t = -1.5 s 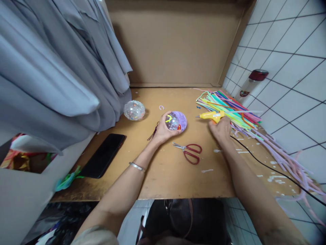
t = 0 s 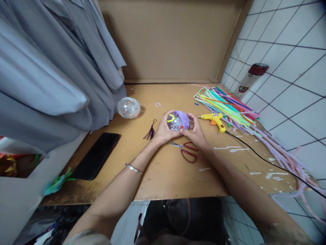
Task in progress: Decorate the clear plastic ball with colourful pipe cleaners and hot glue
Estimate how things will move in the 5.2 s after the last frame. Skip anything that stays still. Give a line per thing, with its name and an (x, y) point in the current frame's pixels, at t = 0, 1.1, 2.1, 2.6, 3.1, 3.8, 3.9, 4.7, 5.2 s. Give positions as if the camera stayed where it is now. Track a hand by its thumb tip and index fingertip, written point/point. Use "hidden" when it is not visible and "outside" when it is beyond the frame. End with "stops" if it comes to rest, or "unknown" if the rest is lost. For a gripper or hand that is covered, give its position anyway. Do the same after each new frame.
clear ball wrapped in purple, red and yellow pipe cleaners: (178, 121) (178, 121) (178, 121) (179, 121) (183, 129) (180, 130) (180, 131) (178, 127) (165, 116)
left hand: (182, 133)/(174, 112) (183, 131)/(175, 112) (184, 132)/(176, 112) (185, 133)/(176, 112) (178, 120)/(178, 115) (182, 129)/(178, 119) (181, 129)/(177, 120) (176, 121)/(172, 118) (155, 113)/(165, 111)
right hand: (180, 129)/(185, 114) (179, 129)/(184, 115) (181, 128)/(186, 115) (182, 127)/(186, 115) (187, 125)/(187, 118) (182, 131)/(185, 116) (181, 132)/(184, 117) (187, 120)/(188, 114) (190, 119)/(191, 122)

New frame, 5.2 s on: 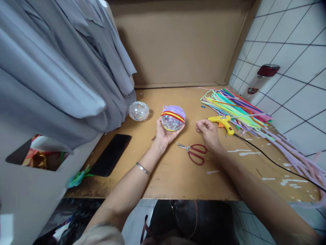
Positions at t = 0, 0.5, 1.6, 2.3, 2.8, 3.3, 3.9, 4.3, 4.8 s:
dark brown patterned handbag: (193, 220) (193, 220) (193, 220) (193, 220) (193, 220) (193, 225) (193, 221) (186, 223) (185, 224)
right hand: (197, 122)/(198, 125) (195, 122)/(196, 127) (193, 127)/(193, 131) (199, 122)/(195, 125) (199, 129)/(199, 138) (179, 209)/(178, 210) (186, 189)/(181, 187) (176, 195)/(174, 194) (176, 194)/(171, 192)

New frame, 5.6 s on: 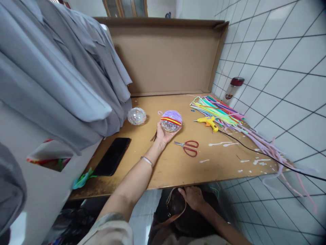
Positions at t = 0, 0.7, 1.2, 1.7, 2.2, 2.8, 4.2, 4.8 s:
clear ball wrapped in purple, red and yellow pipe cleaners: (171, 121) (174, 121) (174, 120) (174, 121) (174, 121) (178, 117) (182, 119) (183, 119)
dark brown patterned handbag: (188, 211) (190, 206) (189, 204) (190, 204) (192, 201) stops
left hand: (163, 119)/(170, 115) (166, 120)/(173, 116) (164, 119)/(172, 116) (165, 120)/(173, 116) (165, 119)/(173, 116) (168, 116)/(175, 117) (176, 118)/(176, 117) (175, 117)/(175, 118)
right hand: (180, 187)/(183, 190) (184, 187)/(182, 186) (183, 195)/(180, 186) (178, 200)/(174, 195) (184, 136)/(189, 121) (175, 116)/(179, 106) (185, 115)/(182, 112) (182, 117)/(182, 111)

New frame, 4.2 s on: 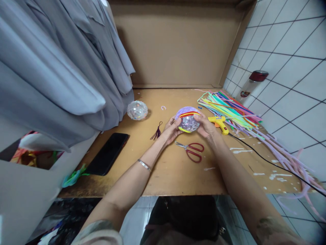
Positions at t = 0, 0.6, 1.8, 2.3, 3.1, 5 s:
dark brown patterned handbag: (193, 216) (193, 216) (193, 216) (193, 216) (193, 216) outside
left hand: (181, 118)/(180, 116) (180, 117)/(180, 117) (188, 130)/(179, 112) (188, 129)/(179, 113) (189, 128)/(180, 109) (194, 129)/(192, 115)
right hand: (192, 116)/(189, 111) (188, 118)/(188, 110) (192, 110)/(192, 108) (182, 120)/(186, 108) (183, 119)/(186, 109) outside

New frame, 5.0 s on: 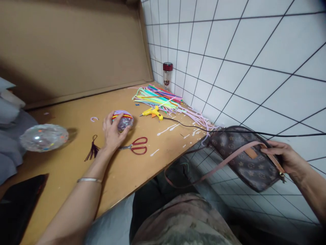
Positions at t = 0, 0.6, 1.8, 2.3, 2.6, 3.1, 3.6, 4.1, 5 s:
dark brown patterned handbag: (247, 157) (214, 98) (194, 106) (194, 106) (198, 106) (201, 105) stops
left hand: (131, 126)/(124, 114) (128, 126)/(122, 114) (129, 126)/(120, 113) (132, 126)/(124, 113) (130, 126)/(124, 114) (131, 126)/(119, 111) (131, 127)/(117, 111) (126, 126)/(107, 112) (111, 122)/(111, 123)
right hand: (257, 151)/(256, 145) (222, 96)/(223, 93) (185, 158)/(177, 157) (207, 124)/(219, 115) unknown

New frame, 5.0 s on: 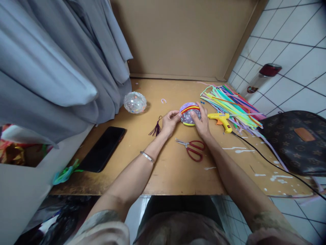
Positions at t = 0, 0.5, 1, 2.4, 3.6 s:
left hand: (183, 114)/(179, 114) (182, 113)/(178, 114) (190, 118)/(180, 105) (190, 122)/(181, 105) (183, 115)/(180, 107)
right hand: (191, 112)/(194, 103) (191, 111)/(193, 102) (196, 112)/(193, 103) (198, 112)/(199, 115) (199, 113)/(193, 108)

